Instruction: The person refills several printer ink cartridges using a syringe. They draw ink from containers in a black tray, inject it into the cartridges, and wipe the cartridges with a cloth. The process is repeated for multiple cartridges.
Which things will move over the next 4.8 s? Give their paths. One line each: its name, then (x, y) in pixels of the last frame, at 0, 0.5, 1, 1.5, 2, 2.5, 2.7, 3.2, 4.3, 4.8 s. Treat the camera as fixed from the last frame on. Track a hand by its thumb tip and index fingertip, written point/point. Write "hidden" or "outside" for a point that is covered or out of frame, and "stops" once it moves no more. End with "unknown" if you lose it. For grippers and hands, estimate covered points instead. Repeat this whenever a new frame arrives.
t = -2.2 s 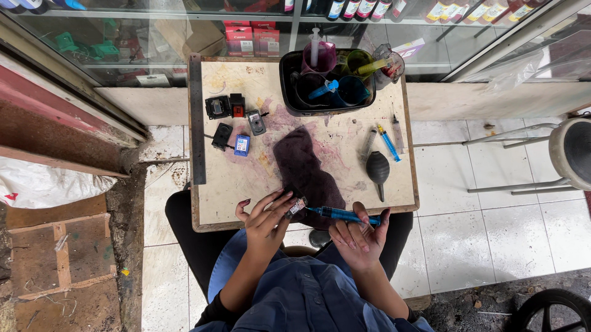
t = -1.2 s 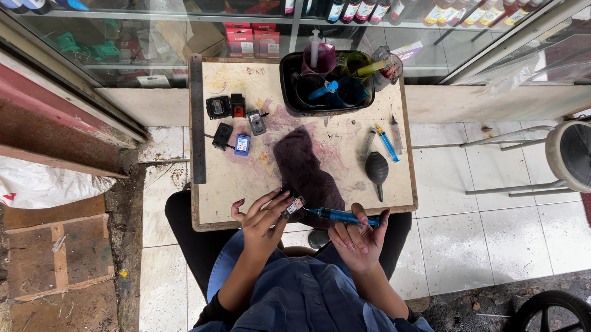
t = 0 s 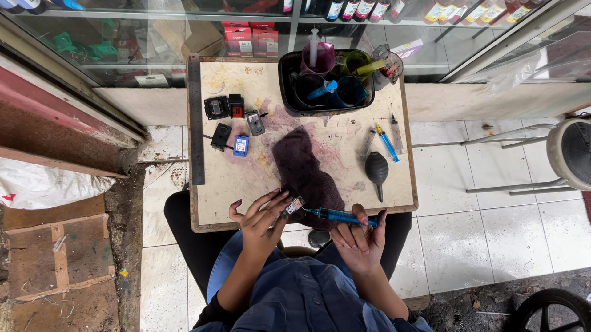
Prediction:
blue ink syringe: (342, 217) (341, 211) (340, 205) (339, 201) (343, 166) (338, 150) stops
black ink cartridge with white and pink label: (293, 206) (292, 202) (293, 198) (294, 195) (293, 159) (294, 171) (292, 170) (274, 175) (280, 187) (280, 187)
left hand: (286, 210)/(292, 199) (287, 204)/(293, 194) (286, 203)/(293, 191) (289, 200)/(295, 188) (289, 170)/(301, 165) (306, 180)/(310, 177) (303, 184)/(310, 180) (277, 183)/(270, 170) (289, 188)/(282, 175) (286, 191)/(281, 181)
right hand: (388, 216)/(367, 224) (386, 211)/(366, 216) (383, 201)/(364, 211) (377, 195)/(362, 204) (338, 188)/(334, 178) (345, 169)/(338, 161) (339, 174)/(342, 159) (330, 176)/(338, 174) (299, 188)/(290, 175) (306, 191)/(292, 180)

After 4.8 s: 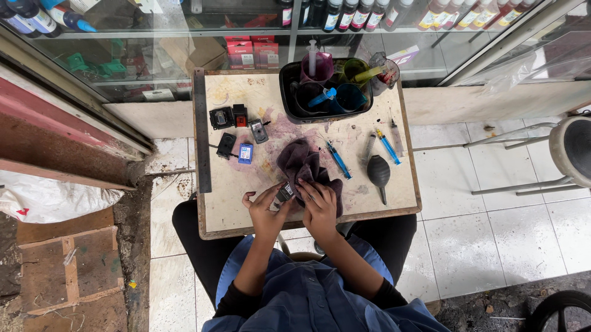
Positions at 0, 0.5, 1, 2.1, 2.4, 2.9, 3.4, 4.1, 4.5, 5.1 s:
black ink cartridge with white and pink label: (284, 194) (285, 194) (267, 184) (300, 202) (302, 202) (297, 185) (300, 187) (231, 136) (239, 125) (236, 125)
left hand: (289, 197)/(285, 187) (289, 199)/(285, 189) (271, 192)/(260, 185) (302, 207)/(297, 198) (305, 208)/(301, 198) (301, 194)/(292, 182) (304, 195)/(295, 181) (241, 139)/(224, 132) (244, 132)/(231, 121) (243, 134)/(230, 116)
right hand: (310, 196)/(295, 186) (315, 197)/(299, 190) (336, 172)/(348, 157) (307, 198)/(304, 190) (309, 185)/(311, 191) (309, 175)/(307, 172) (310, 172)/(320, 165) (293, 197)/(308, 172) (296, 199)/(309, 176) (296, 199)/(306, 178)

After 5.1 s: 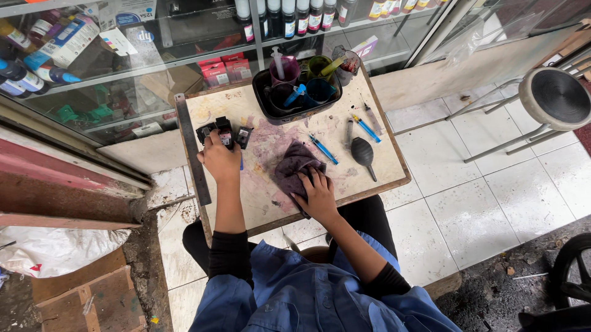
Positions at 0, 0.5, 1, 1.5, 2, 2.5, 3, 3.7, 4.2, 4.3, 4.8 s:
blue ink syringe: (324, 150) (324, 150) (324, 150) (324, 150) (323, 152) (347, 83) (329, 94) (331, 86) (333, 86) (334, 86) (348, 86)
black ink cartridge with white and pink label: (224, 138) (233, 143) stops
black ink cartridge with grey top: (243, 136) (243, 136) (250, 137) (258, 157) (310, 177) (308, 180) (307, 182) (303, 173) (302, 171) (303, 170) (296, 172)
left hand: (233, 145)/(217, 132) (241, 148)/(231, 138) (258, 147)/(239, 135) (243, 158)/(249, 146) (322, 190)/(303, 170) (323, 192)/(303, 170) (320, 193)/(301, 170) (315, 186)/(299, 161) (307, 183)/(294, 161) (313, 181)/(296, 157) (303, 185)/(287, 164)
right hand: (293, 195)/(299, 172) (294, 194)/(299, 172) (292, 195)/(299, 173) (300, 192)/(302, 171) (327, 162)/(331, 152) (345, 86)/(346, 75) (328, 93)/(333, 81) (335, 75)/(341, 79) (339, 75)/(345, 77) (340, 76)/(346, 78) (359, 76)/(361, 83)

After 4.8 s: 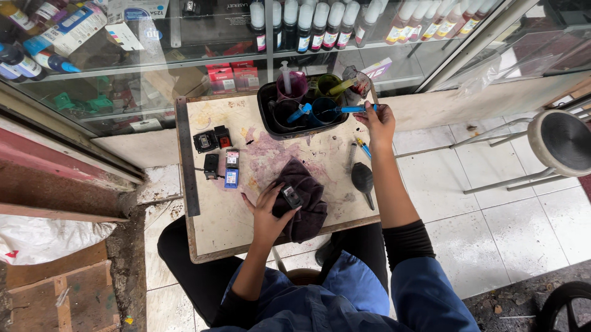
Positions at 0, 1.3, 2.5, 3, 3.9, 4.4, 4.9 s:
blue ink syringe: (356, 110) (328, 192) (330, 215) (329, 228) (344, 203) (340, 204) (311, 206)
black ink cartridge with grey top: (291, 196) (282, 213) (270, 209) (276, 208) (272, 185) (274, 168) (276, 169)
left hand: (297, 208)/(283, 185) (289, 225)/(277, 202) (277, 220)/(267, 201) (287, 213)/(270, 200) (283, 194)/(262, 179) (276, 180)/(260, 162) (287, 198)/(282, 191)
right hand: (368, 102)/(369, 108) (336, 188)/(332, 188) (333, 220)/(336, 214) (327, 231)/(332, 229) (350, 211)/(347, 211) (347, 212)/(346, 210) (318, 212)/(316, 212)

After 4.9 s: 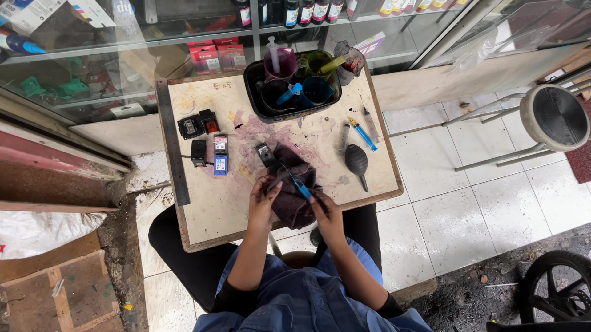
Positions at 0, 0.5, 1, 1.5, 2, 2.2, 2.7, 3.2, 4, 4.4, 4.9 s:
blue ink syringe: (304, 191) (300, 203) (306, 208) (311, 200) (303, 207) (305, 209) (317, 212) (347, 199) (350, 209) (342, 217) (341, 216)
black ink cartridge with grey top: (266, 155) (266, 155) (266, 155) (266, 155) (266, 155) (266, 155) (266, 155) (267, 154) (286, 193) (290, 198) (290, 198)
left hand: (279, 183)/(274, 176) (282, 179)/(276, 173) (283, 180)/(270, 181) (285, 187)/(276, 175) (287, 188)/(277, 174) (286, 188)/(277, 175) (294, 194)/(285, 177) (265, 174)/(259, 142) (292, 204)/(276, 182) (295, 207)/(280, 185) (293, 208)/(279, 186)
right hand: (311, 197)/(309, 197) (298, 207)/(299, 195) (306, 215)/(306, 203) (317, 200)/(313, 207) (309, 205)/(306, 214) (313, 208)/(309, 219) (327, 213)/(327, 226) (353, 206)/(352, 195) (391, 223)/(367, 219) stops

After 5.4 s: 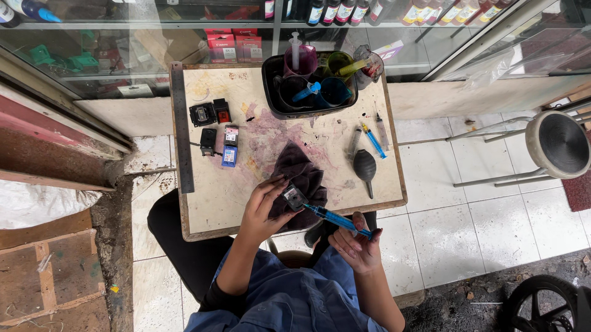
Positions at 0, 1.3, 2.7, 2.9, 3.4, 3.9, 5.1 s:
blue ink syringe: (342, 221) (336, 218) (350, 90) (348, 86) (340, 86) (342, 83) (344, 83)
black ink cartridge with grey top: (295, 197) (294, 198) (266, 146) hidden hidden hidden hidden
left hand: (297, 207)/(285, 184) (297, 209)/(285, 185) (324, 112)/(318, 85) (336, 94)/(337, 77) (336, 91)/(332, 87) stops
right hand: (384, 233)/(361, 229) (376, 227)/(363, 228) (354, 81)/(351, 87) (340, 85)/(345, 77) (336, 86)/(348, 81) stops

